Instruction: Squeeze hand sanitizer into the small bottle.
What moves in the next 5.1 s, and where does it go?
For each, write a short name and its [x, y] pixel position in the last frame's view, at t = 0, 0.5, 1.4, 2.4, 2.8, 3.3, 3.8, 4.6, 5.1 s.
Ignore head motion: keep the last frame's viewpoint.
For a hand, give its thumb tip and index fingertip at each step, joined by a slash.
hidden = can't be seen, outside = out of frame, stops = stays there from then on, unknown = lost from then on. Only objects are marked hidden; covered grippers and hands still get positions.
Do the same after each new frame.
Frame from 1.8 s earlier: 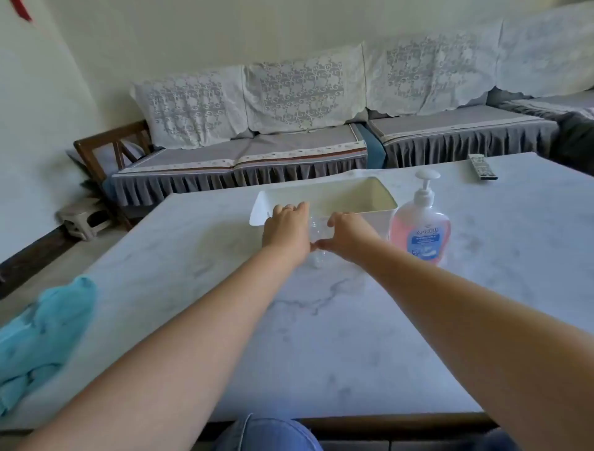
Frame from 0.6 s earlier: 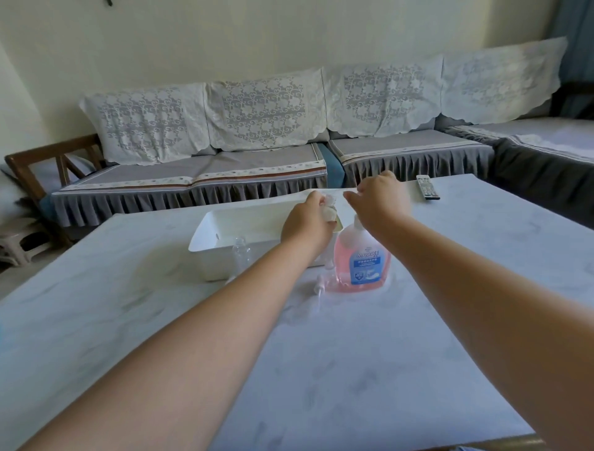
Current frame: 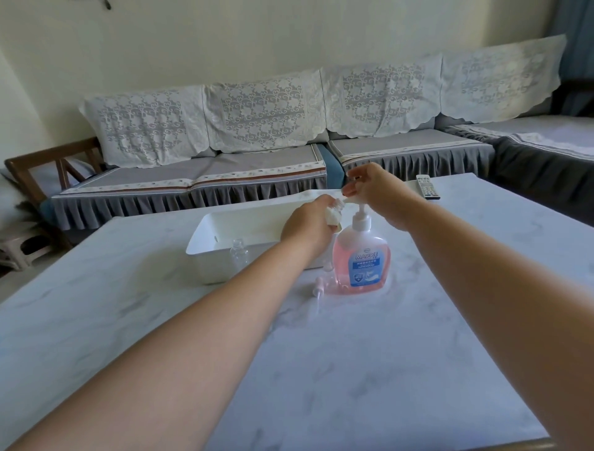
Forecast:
right hand: [358, 187]/[350, 176] [350, 200]/[357, 197] [351, 191]/[348, 206] [355, 192]/[353, 210] [353, 189]/[350, 206] [351, 195]/[346, 209] [351, 188]/[348, 198] [348, 191]/[349, 195] [353, 198]/[344, 208]

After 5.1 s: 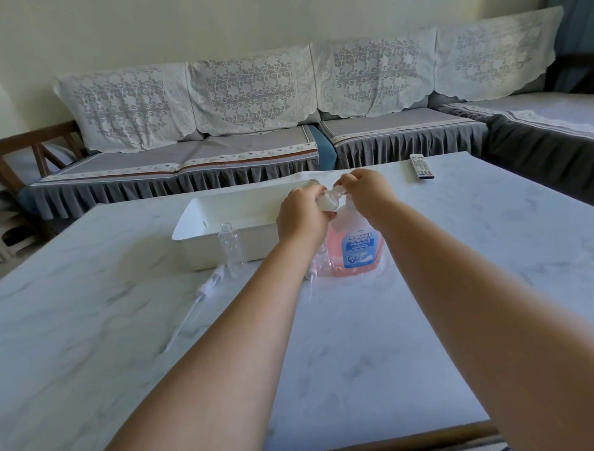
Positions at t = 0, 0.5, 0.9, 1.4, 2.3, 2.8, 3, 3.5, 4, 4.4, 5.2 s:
left hand: [333, 211]/[326, 190] [334, 203]/[323, 178] [334, 205]/[323, 182] [333, 209]/[325, 187] [331, 209]/[326, 191] [333, 202]/[325, 182] [333, 210]/[326, 193] [334, 204]/[323, 183] [334, 203]/[321, 180] [333, 209]/[321, 185] [333, 212]/[324, 191]
right hand: [346, 178]/[337, 188] [354, 173]/[346, 183] [348, 178]/[341, 182] [348, 180]/[336, 189] [345, 178]/[335, 191] [341, 170]/[339, 184] [340, 175]/[341, 191] [335, 171]/[337, 185] [336, 170]/[337, 188] [341, 175]/[341, 191] [341, 176]/[342, 191]

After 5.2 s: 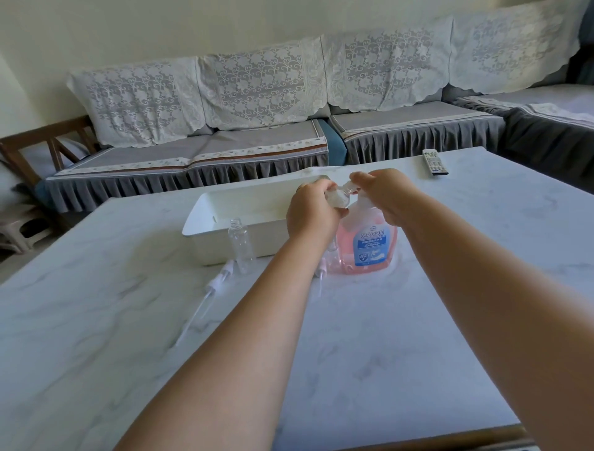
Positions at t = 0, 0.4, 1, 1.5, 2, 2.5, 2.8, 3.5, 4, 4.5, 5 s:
left hand: [344, 208]/[335, 187] [347, 200]/[332, 174] [346, 200]/[333, 176] [346, 208]/[334, 186] [347, 203]/[334, 179] [347, 200]/[333, 175] [345, 206]/[333, 182] [347, 206]/[335, 182] [347, 201]/[335, 178] [347, 204]/[335, 178] [346, 210]/[336, 185]

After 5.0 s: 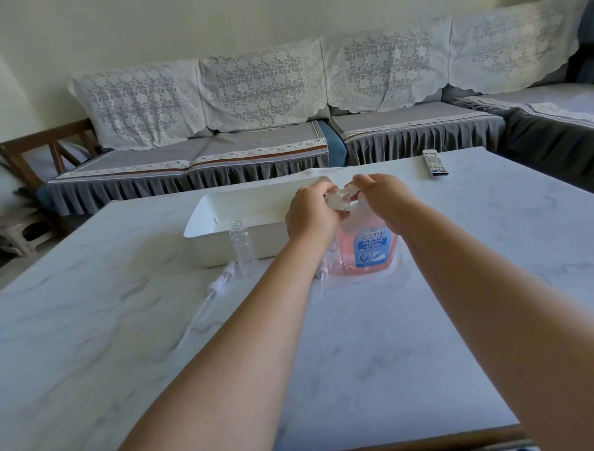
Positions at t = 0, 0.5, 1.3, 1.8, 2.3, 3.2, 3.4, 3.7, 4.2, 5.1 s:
left hand: [347, 211]/[336, 187] [347, 201]/[333, 175] [348, 209]/[337, 187] [349, 199]/[337, 176] [349, 200]/[337, 177] [349, 200]/[338, 177] [352, 202]/[336, 178] [355, 202]/[333, 181] [356, 203]/[332, 185] [351, 200]/[332, 183]
right hand: [358, 178]/[349, 192] [355, 169]/[351, 183] [359, 171]/[349, 182] [357, 160]/[346, 175] [360, 164]/[352, 179] [359, 157]/[346, 172] [354, 174]/[361, 168] [360, 176]/[367, 163] [355, 175]/[358, 173] [354, 161]/[343, 170]

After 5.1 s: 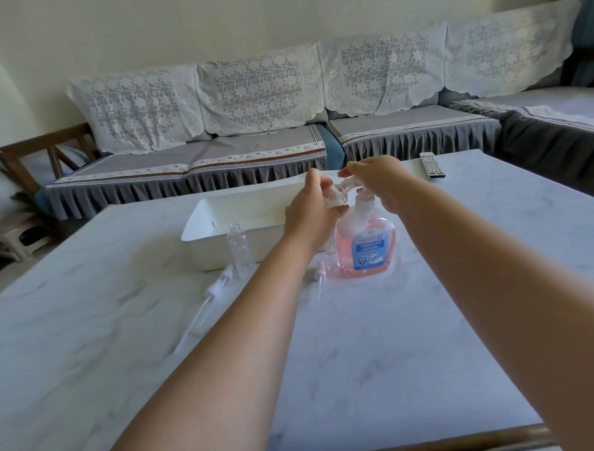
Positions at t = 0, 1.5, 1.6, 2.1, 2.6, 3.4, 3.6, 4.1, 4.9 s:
right hand: [351, 164]/[340, 173] [360, 176]/[351, 189] [357, 169]/[350, 178] [360, 174]/[353, 188] [356, 165]/[357, 182] [355, 163]/[358, 183] [359, 168]/[360, 185] [357, 168]/[357, 188] [353, 164]/[356, 183]

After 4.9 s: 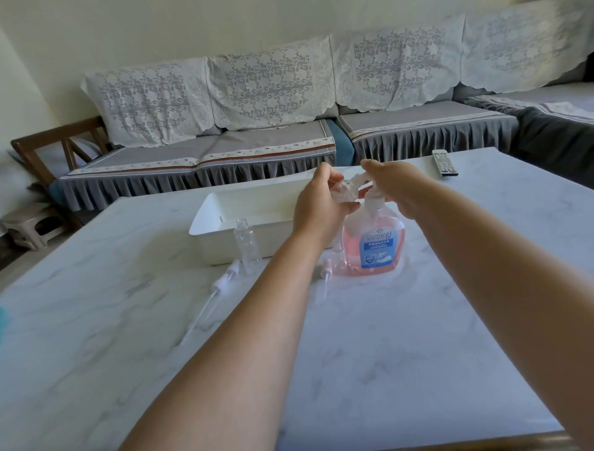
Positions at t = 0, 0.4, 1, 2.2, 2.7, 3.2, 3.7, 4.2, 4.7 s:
right hand: [363, 161]/[366, 180] [362, 169]/[361, 184] [366, 167]/[365, 182] [365, 167]/[363, 185] [367, 167]/[363, 187] [365, 162]/[369, 179] [364, 171]/[361, 188] [367, 173]/[361, 193] [368, 154]/[370, 178]

